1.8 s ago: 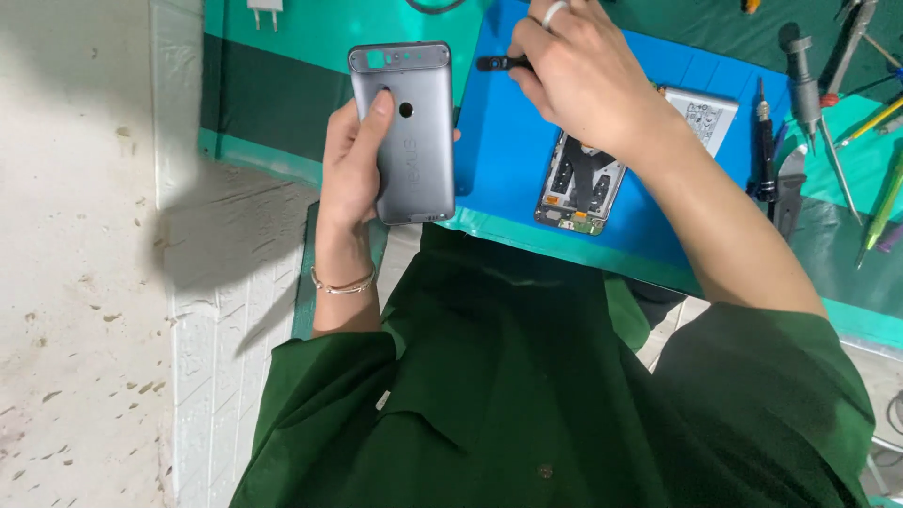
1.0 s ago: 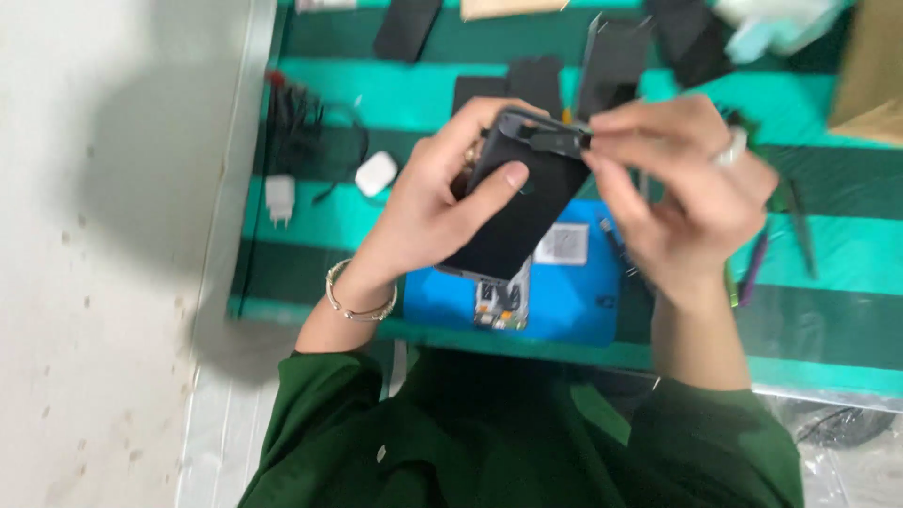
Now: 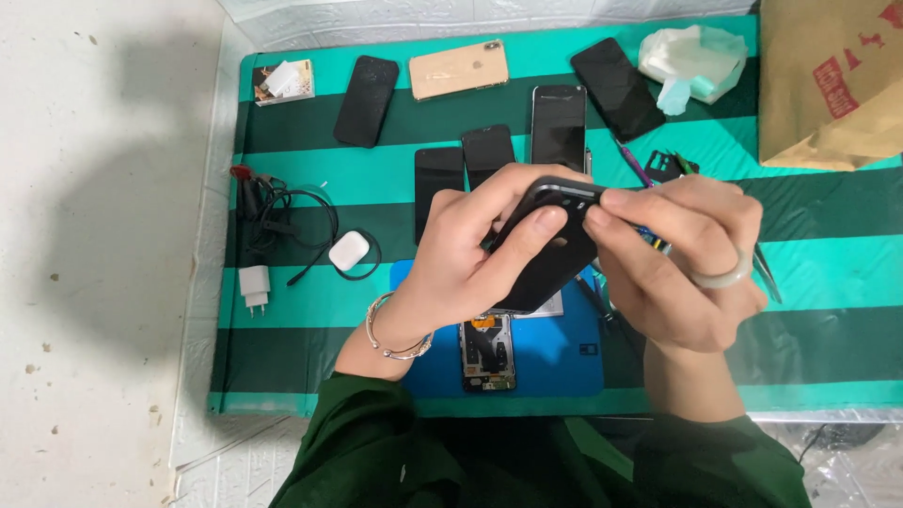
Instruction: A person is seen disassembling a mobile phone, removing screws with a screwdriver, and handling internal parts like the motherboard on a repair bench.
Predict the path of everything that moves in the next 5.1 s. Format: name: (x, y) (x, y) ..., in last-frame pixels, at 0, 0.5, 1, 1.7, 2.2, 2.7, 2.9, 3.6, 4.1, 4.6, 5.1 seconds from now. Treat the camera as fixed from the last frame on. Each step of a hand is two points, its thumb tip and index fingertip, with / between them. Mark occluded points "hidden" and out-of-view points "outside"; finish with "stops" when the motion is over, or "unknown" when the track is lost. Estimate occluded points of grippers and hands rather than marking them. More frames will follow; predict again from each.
gray phone back cover: (543, 248) (577, 239) (584, 240) (576, 234) (576, 241) (677, 154) (647, 164) (712, 178) (626, 194) (585, 185) (594, 173)
small black camera cover strip: (569, 202) (597, 212) (598, 230) (586, 227) (593, 201) hidden hidden hidden hidden hidden hidden
left hand: (558, 214)/(582, 180) (551, 218)/(568, 210) (563, 234)/(570, 196) (549, 230)/(558, 200) (554, 206)/(568, 173) (523, 253)/(539, 254) (530, 276)/(534, 270) (547, 301)/(564, 241) (501, 214)/(507, 191) (484, 186)/(491, 167) (488, 199)/(500, 146)
right hand: (603, 223)/(593, 213) (612, 218)/(638, 184) (614, 228)/(637, 200) (616, 235)/(621, 202) (624, 202)/(620, 175) (604, 292)/(584, 298) (623, 300)/(588, 305) (617, 316)/(594, 282) (560, 218)/(664, 147) (548, 241)/(687, 149) (547, 240)/(705, 148)

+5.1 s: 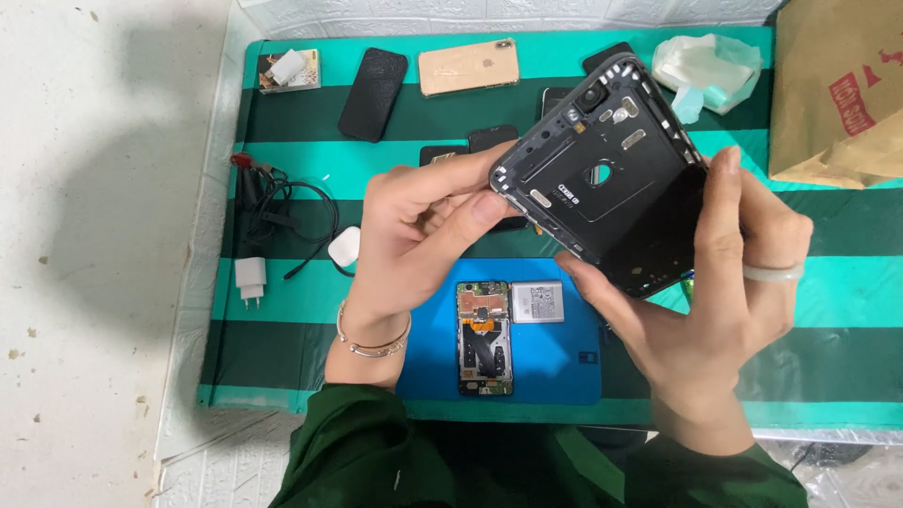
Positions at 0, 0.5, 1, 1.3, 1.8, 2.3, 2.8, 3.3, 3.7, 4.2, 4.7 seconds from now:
gray phone back cover: (614, 181) (596, 164) (532, 204) (515, 213) (596, 154) (594, 167) (477, 188) (499, 200) (521, 206) (485, 294) (461, 352)
left hand: (501, 202)/(517, 148) (487, 180)/(487, 145) (381, 191)/(512, 150) (394, 198)/(522, 111) (452, 165)/(557, 112) (445, 195)/(514, 137) (446, 172)/(367, 105) (433, 182)/(450, 123) (454, 197)/(457, 147) unknown
right hand: (559, 248)/(734, 160) (554, 229)/(709, 154) (515, 267)/(615, 179) (498, 271)/(595, 180) (557, 211)/(693, 133) (554, 224)/(705, 146) (524, 272)/(539, 184) (485, 279)/(557, 184) (483, 269)/(577, 183) unknown

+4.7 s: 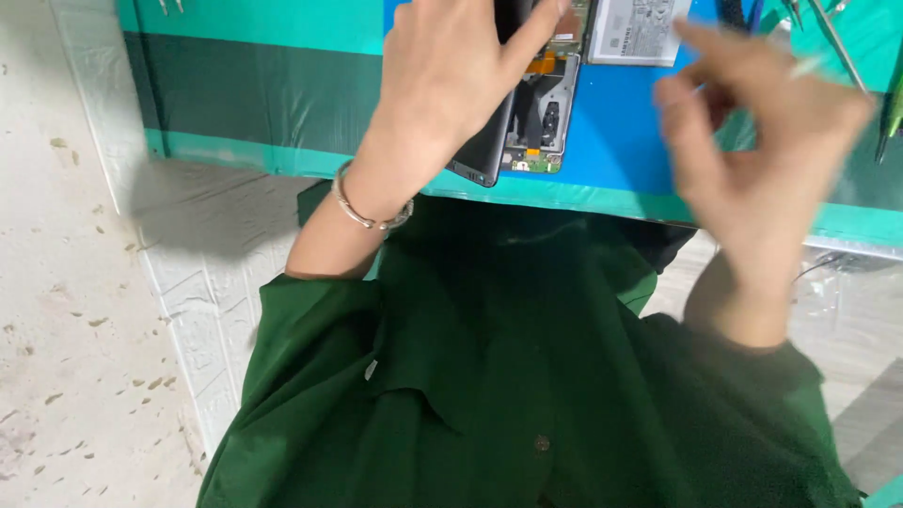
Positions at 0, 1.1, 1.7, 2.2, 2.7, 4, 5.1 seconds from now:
gray phone back cover: (494, 106) (555, 63) (554, 55) (528, 54) (448, 79) (453, 86) (470, 123)
phone body with exposed motherboard: (543, 87) (574, 81) (583, 52) (549, 65) (541, 74) (473, 86) (463, 140)
left hand: (564, 14)/outside (596, 35)/outside (588, 61)/outside (515, 45)/outside (382, 5)/outside (459, 86)/outside (395, 98)/(421, 60)
right hand: (673, 82)/(676, 47) (555, 187)/(569, 142) (577, 173)/(612, 99) (537, 158)/(573, 49) (588, 150)/(545, 117) (468, 188)/(493, 112) (521, 173)/(518, 160)

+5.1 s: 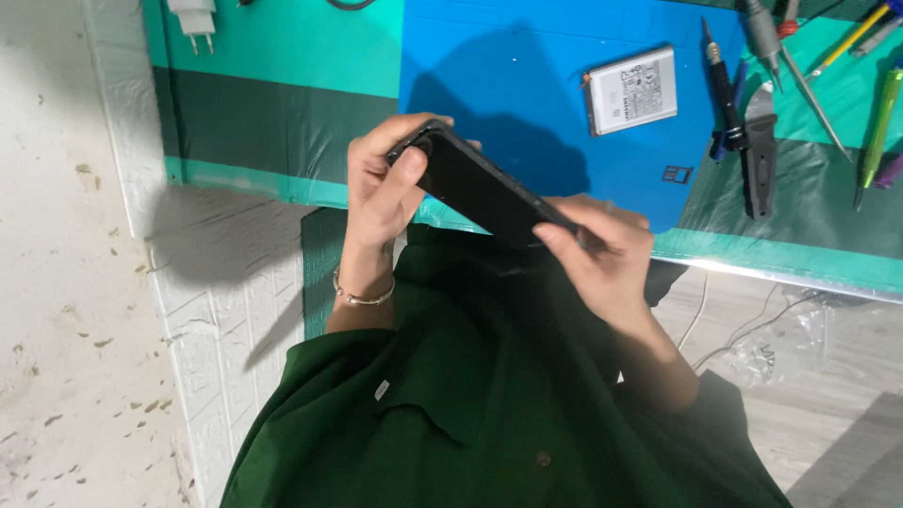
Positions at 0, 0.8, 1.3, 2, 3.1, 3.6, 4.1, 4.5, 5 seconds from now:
gray phone back cover: (491, 176) (531, 142) (537, 197) (547, 250) (428, 200) (427, 203) (457, 121) (374, 125) (445, 141)
phone body with exposed motherboard: (483, 190) (535, 170) (539, 209) (547, 261) (440, 199) (478, 181) (547, 187) (542, 186) (543, 130)
left hand: (425, 155)/(449, 122) (446, 172)/(449, 135) (445, 216)/(466, 190) (472, 271)/(497, 246) (442, 245)/(398, 113) (415, 218)/(398, 118) (444, 84)/(419, 21) (352, 88)/(312, 28) (433, 109)/(402, 51)
right hand: (535, 221)/(533, 209) (598, 196)/(638, 155) (638, 199)/(638, 157) (612, 260)/(601, 224) (484, 292)/(491, 201) (507, 243)/(496, 231) (567, 256)/(555, 230) (546, 275)/(559, 205) (550, 230)/(585, 190)

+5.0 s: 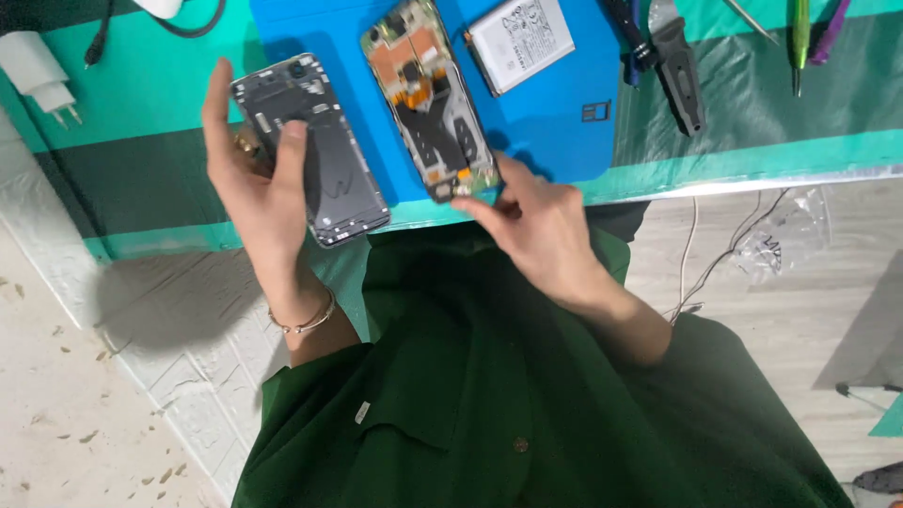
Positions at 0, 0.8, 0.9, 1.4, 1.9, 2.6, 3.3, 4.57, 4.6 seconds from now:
gray phone back cover: (316, 150) (340, 135) (337, 131) (348, 130) (355, 121) stops
black precision screwdriver: (629, 28) (629, 28) (629, 28) (629, 28) (629, 28) (629, 28) (610, 29) (486, 167) (483, 164)
left hand: (289, 119)/(225, 68) (279, 117)/(264, 81) (270, 127)/(258, 93) (345, 147)/(323, 118) (466, 247)/(471, 244) (422, 236)/(440, 229) (401, 211)/(399, 210) (395, 174)/(391, 156) (395, 172)/(391, 154)
right hand: (460, 211)/(488, 156) (634, 88)/(632, 93) (637, 90)/(638, 94) (600, 138)/(607, 149) (498, 226)/(499, 230) (481, 224)/(479, 227) (630, 65)/(632, 38) (480, 176)/(468, 153) (477, 174)/(465, 152)

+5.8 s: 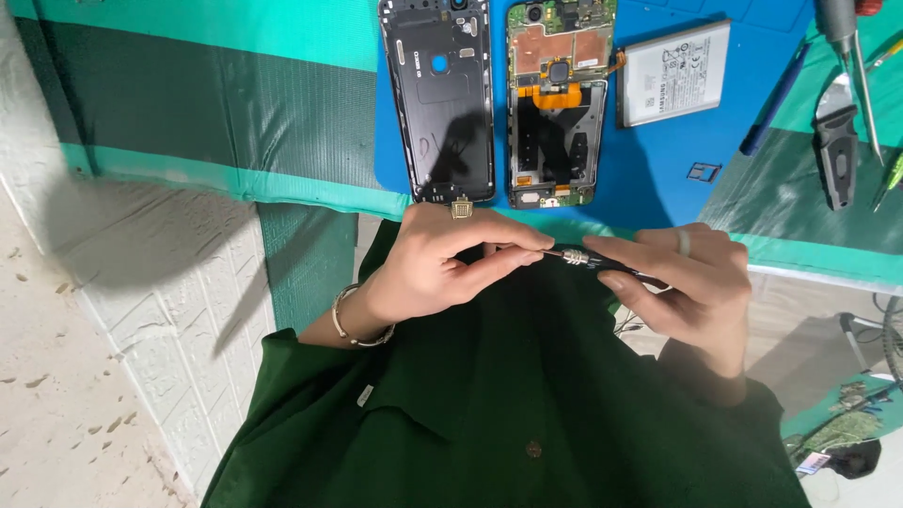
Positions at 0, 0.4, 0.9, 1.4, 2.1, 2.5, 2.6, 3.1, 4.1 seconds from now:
black precision screwdriver: (618, 265) (644, 287) (649, 293) (639, 299) (649, 293) (635, 287) (629, 289) (647, 153) (507, 35)
left hand: (533, 261)/(543, 243) (543, 272)/(551, 256) (544, 266)/(548, 252) (545, 271)/(549, 260) (540, 264)/(546, 250) (537, 262)/(543, 246) (538, 265)/(544, 242) (579, 167)/(541, 84) (563, 140)/(531, 68)
right hand: (605, 276)/(594, 245) (620, 281)/(613, 255) (621, 287)/(622, 260) (615, 289)/(616, 262) (609, 274)/(610, 254) (609, 266)/(622, 244) (615, 265)/(624, 241) (644, 142)/(666, 100) (552, 40)/(562, 13)

